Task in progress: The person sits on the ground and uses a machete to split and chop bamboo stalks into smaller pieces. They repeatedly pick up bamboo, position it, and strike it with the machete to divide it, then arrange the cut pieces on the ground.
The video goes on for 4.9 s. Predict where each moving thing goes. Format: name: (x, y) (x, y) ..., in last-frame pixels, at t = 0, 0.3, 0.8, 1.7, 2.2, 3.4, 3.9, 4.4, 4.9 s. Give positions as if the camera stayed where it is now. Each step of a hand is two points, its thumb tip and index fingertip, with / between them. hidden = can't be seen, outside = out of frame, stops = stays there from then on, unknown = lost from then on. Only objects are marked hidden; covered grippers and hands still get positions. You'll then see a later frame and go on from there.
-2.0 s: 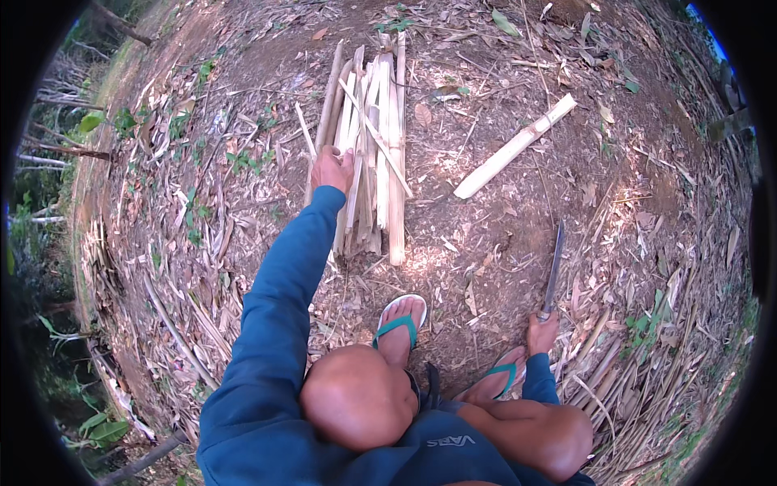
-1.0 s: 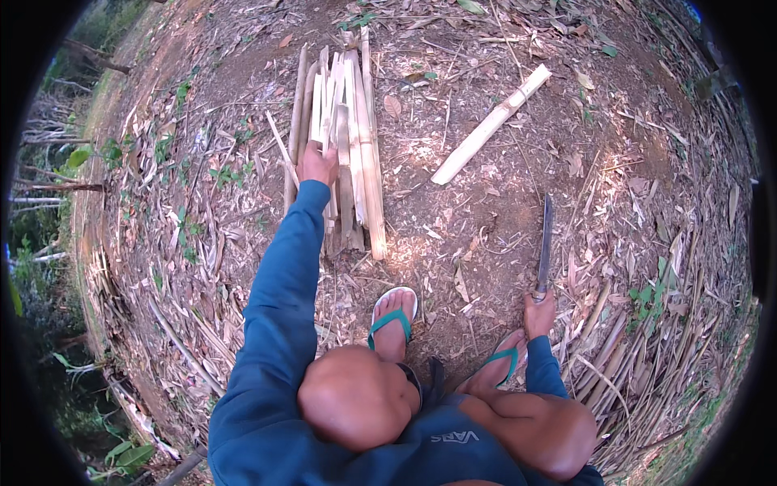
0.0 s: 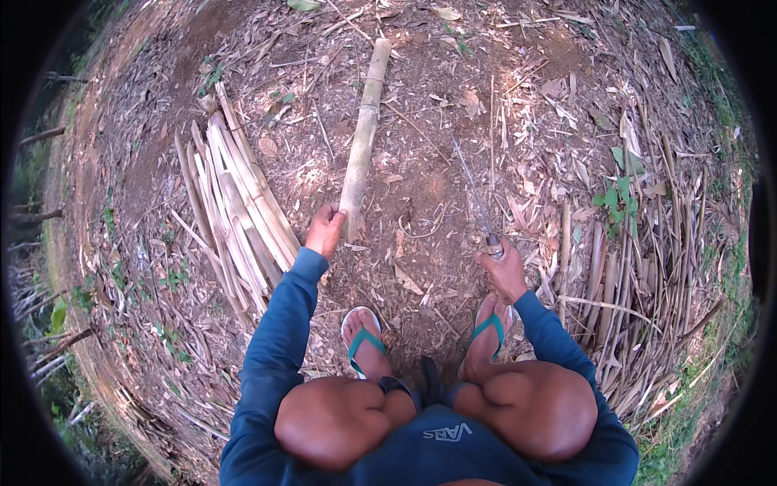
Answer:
machete with wooden handle: (478, 204) (433, 166) (474, 221) (540, 97) hidden hidden (537, 66) (472, 94) (430, 69)
long pale bamboo slat: (364, 137) (378, 175) (386, 179) (355, 18) (387, 67) outside (444, 36) (429, 41) (383, 47)
left hand: (345, 209)/(347, 208) (371, 257)/(370, 250) (379, 213)/(369, 204) (366, 48)/(357, 38) (385, 106)/(374, 98) (439, 53)/(418, 29) (434, 120)/(393, 81) (481, 223)/(473, 166) (471, 218)/(455, 188)
right hand: (480, 252)/(492, 248) (436, 235)/(447, 231) (471, 260)/(475, 258) (513, 218)/(518, 195) (615, 238)/(615, 195) (664, 221)/(647, 206) (511, 198)/(522, 193) (463, 144)/(467, 141) (421, 155)/(429, 155)

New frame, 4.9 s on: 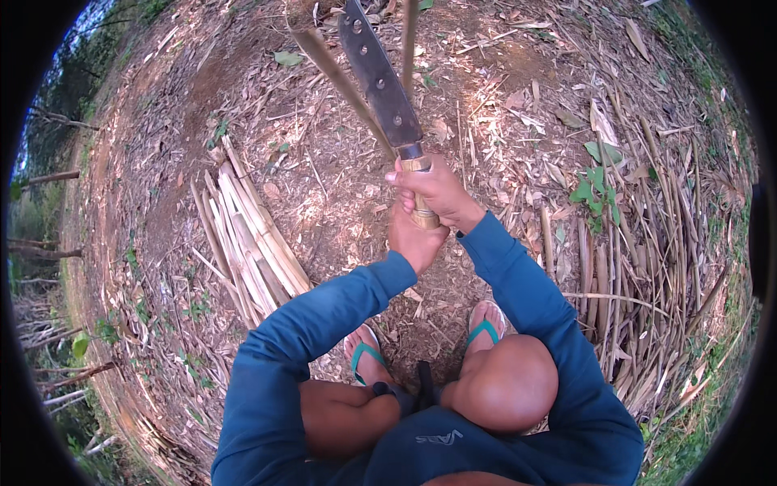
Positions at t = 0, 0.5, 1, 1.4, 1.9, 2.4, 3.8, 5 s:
machete with wooden handle: (391, 109) (432, 185) (465, 214) stops
long pale bamboo slat: (352, 97) (384, 234) (385, 251) (339, 233) (335, 211) (357, 216) (368, 263) (385, 214)
narrow split bamboo strip: (409, 49) (513, 92) (513, 92) (513, 92) (486, 115) (363, 198) (458, 243) (408, 194)
left hand: (444, 231)/(428, 207) (386, 284)/(374, 263) (360, 294)/(355, 284) (333, 273)/(340, 267) (324, 192)/(343, 189) (334, 187)/(358, 176) (365, 235)/(392, 245) (398, 269)/(399, 272)
right hand: (390, 182)/(397, 181) (446, 231)/(457, 225) (474, 252)/(489, 241) (490, 122)/(488, 134) (470, 146)/(479, 153) (410, 275)/(415, 249) (510, 128)/(494, 132) (435, 260)/(436, 245)

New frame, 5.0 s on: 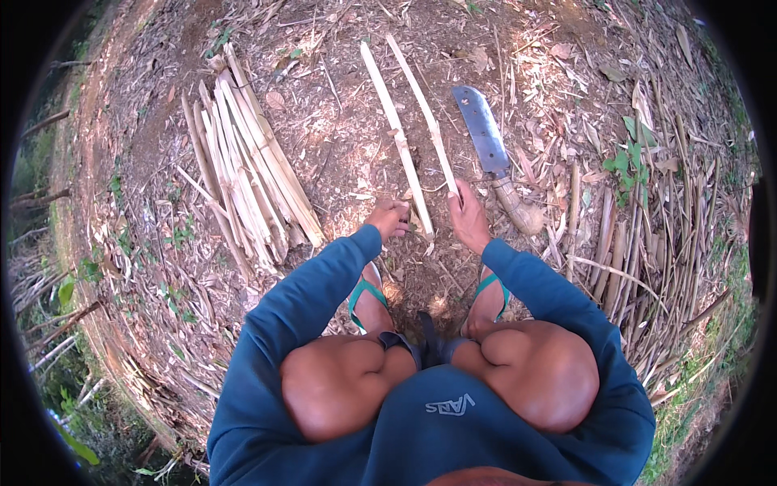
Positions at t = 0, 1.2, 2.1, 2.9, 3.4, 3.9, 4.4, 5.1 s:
long pale bamboo slat: (399, 137) (241, 127) (224, 190) stops
narrow split bamboo strip: (429, 118) (240, 116) hidden hidden hidden hidden hidden hidden
short green-backed bamboo slat: hidden hidden (550, 385) (550, 385) (535, 380) (553, 395) (632, 277) (523, 143)
left hand: (405, 201)/(404, 204) (273, 177)/(265, 176) (449, 237)/(456, 218) (411, 203)/(413, 190) (465, 186)/(464, 174) (510, 257)/(510, 248) (604, 211)/(603, 175) (493, 78)/(486, 51)
right hand: (450, 196)/(452, 180) (407, 220)/(408, 201) (453, 267)/(453, 256) (524, 302)/(521, 292) (497, 384)/(506, 388) (504, 398)/(506, 388) (575, 295)/(578, 274) (490, 284)/(494, 278)

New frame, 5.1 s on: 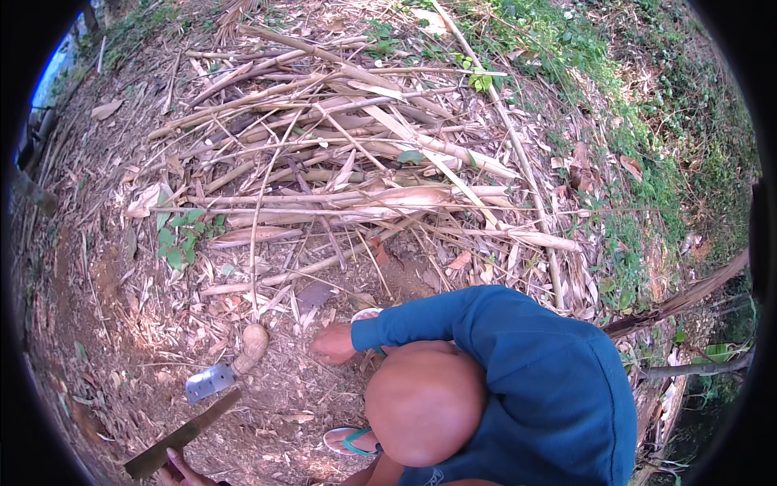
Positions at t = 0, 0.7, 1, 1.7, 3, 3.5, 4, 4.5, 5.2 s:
machete with wooden handle: (225, 375) (225, 375) (225, 375) (225, 375) (153, 402) (114, 436) (101, 448) (128, 442) (138, 414)
short green-backed bamboo slat: (182, 435) (176, 442) (174, 436) (174, 457) (154, 480) (145, 465) (122, 463) (154, 430) (144, 454)
left hand: (163, 451)/(154, 443) (161, 450)/(157, 449) (159, 443)/(153, 440) (175, 457)/(171, 451) (156, 468)/(153, 467) (160, 449)/(160, 451) (157, 458)/(150, 459) (182, 419)/(175, 420) (212, 408)/(200, 424)
right hand: (324, 360)/(322, 352) (369, 357)/(367, 352) (373, 352)/(372, 347) (373, 345)/(372, 340) (212, 407)/(204, 394) (171, 457)/(166, 440) (154, 481)/(141, 444) (177, 452)/(170, 435) (181, 425)/(178, 411)

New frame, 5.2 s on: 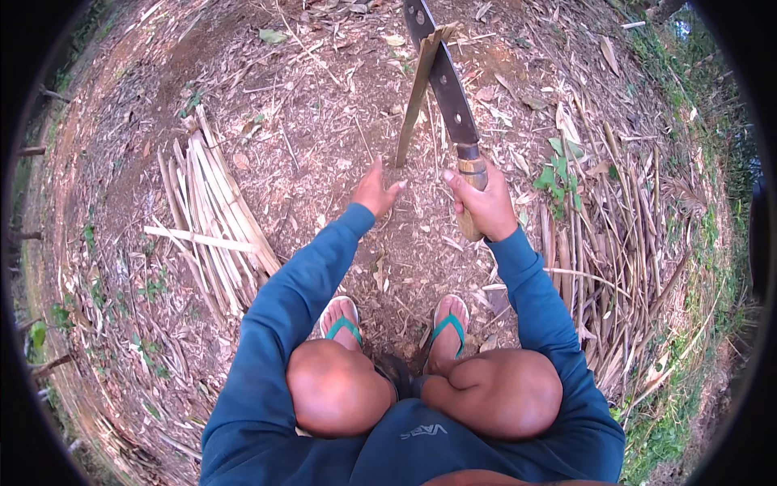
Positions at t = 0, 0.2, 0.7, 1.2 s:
machete with wooden handle: (455, 109) (465, 107) (438, 118) (643, 155)
short green-backed bamboo slat: (416, 97) (426, 72) (414, 89) hidden
left hand: (403, 181)/(375, 153) (413, 129)/(406, 119) (393, 183)/(376, 160) (359, 197)/(365, 234)
right hand: (446, 174)/(453, 169) (465, 194)/(475, 185) (432, 162)/(439, 161) (576, 156)/(573, 157)

